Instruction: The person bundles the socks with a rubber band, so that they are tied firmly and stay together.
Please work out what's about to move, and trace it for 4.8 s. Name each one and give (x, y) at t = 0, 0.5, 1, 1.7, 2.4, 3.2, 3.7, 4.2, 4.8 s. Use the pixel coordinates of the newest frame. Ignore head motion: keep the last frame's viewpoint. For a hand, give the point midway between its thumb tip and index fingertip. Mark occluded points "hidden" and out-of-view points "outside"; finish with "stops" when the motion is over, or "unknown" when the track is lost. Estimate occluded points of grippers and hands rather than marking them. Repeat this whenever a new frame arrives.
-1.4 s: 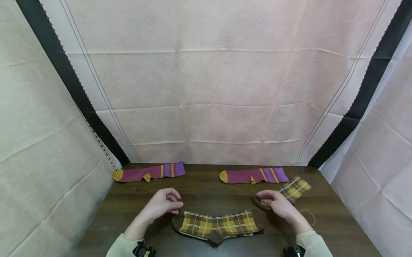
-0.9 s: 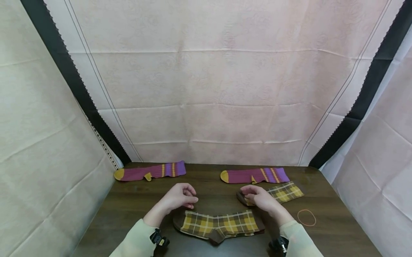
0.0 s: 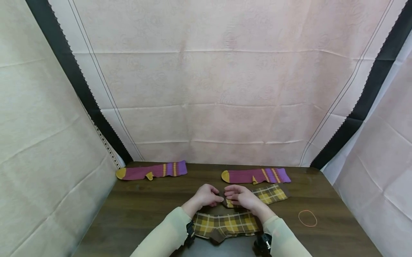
yellow and brown plaid sock: (258, 195) (258, 196) (258, 195) (247, 201) (252, 199) stops
right hand: (228, 192) (228, 193) (228, 193) (239, 189) (268, 185) (282, 189) (284, 192) stops

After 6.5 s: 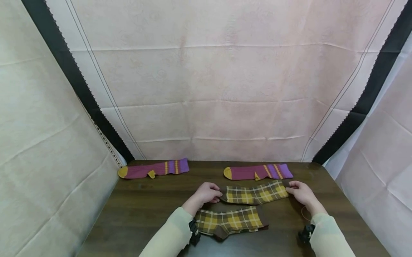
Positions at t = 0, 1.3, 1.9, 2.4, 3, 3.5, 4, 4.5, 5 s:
yellow and brown plaid sock: (254, 195) (245, 184) (236, 187) (230, 195) (226, 209) (223, 215) (222, 219) stops
left hand: (220, 194) (208, 181) (199, 181) (192, 184) (187, 194) (183, 201) (182, 207) (182, 210) (182, 211)
right hand: (286, 186) (281, 176) (273, 178) (266, 186) (263, 197) (259, 203) (258, 206) (258, 210) (261, 209)

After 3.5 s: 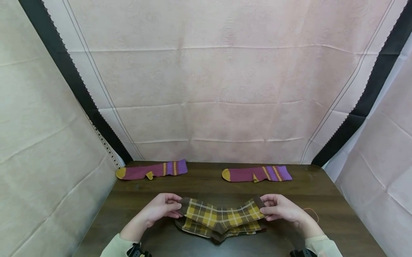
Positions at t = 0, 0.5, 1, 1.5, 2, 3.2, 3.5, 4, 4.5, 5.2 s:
left hand: (181, 203) (180, 208) (179, 212) (179, 213) (177, 213) (179, 215) (179, 212) (178, 209) (178, 210) (181, 195)
right hand: (257, 206) (256, 209) (256, 213) (259, 211) (260, 213) (259, 216) (259, 216) (258, 212) (258, 213) (251, 186)

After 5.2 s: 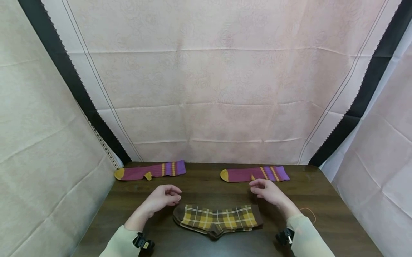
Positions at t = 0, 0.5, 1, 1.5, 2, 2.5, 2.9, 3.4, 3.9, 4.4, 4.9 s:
maroon sock with purple striped cuff: (254, 173) (254, 173) (253, 170) (252, 173) (242, 180) (236, 183) (237, 184) stops
left hand: (179, 195) (185, 194) (186, 192) (190, 190) (199, 188) (203, 189) stops
right hand: (249, 186) (244, 173) (240, 174) (239, 177) (234, 184) (231, 187) (230, 187) (232, 185) (238, 181) (248, 177) (265, 175)

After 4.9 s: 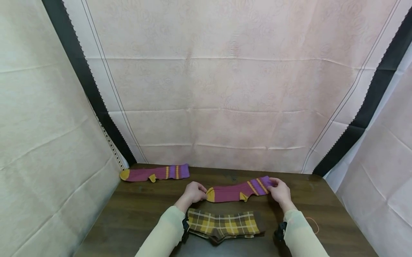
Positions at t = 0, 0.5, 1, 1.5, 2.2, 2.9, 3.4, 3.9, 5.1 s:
maroon sock with purple striped cuff: (242, 191) (242, 191) (242, 191) (242, 191) (242, 191) (242, 191) (240, 191) (236, 192) (223, 207)
left hand: (206, 195) (206, 195) (205, 196) (206, 196) (206, 196) (206, 195) (206, 192) (203, 181) (185, 190)
right hand: (268, 182) (273, 185) (272, 188) (272, 188) (271, 189) (271, 189) (268, 185) (267, 182) (260, 197)

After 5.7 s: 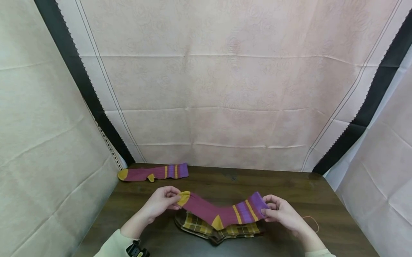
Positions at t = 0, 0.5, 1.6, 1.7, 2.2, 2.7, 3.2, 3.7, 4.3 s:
left hand: (180, 196) (178, 199) (177, 213) (177, 213) (178, 214) (179, 213) (176, 208) (174, 194) (176, 181)
right hand: (259, 208) (259, 213) (257, 217) (257, 218) (256, 217) (252, 215) (251, 208) (255, 199) (255, 198)

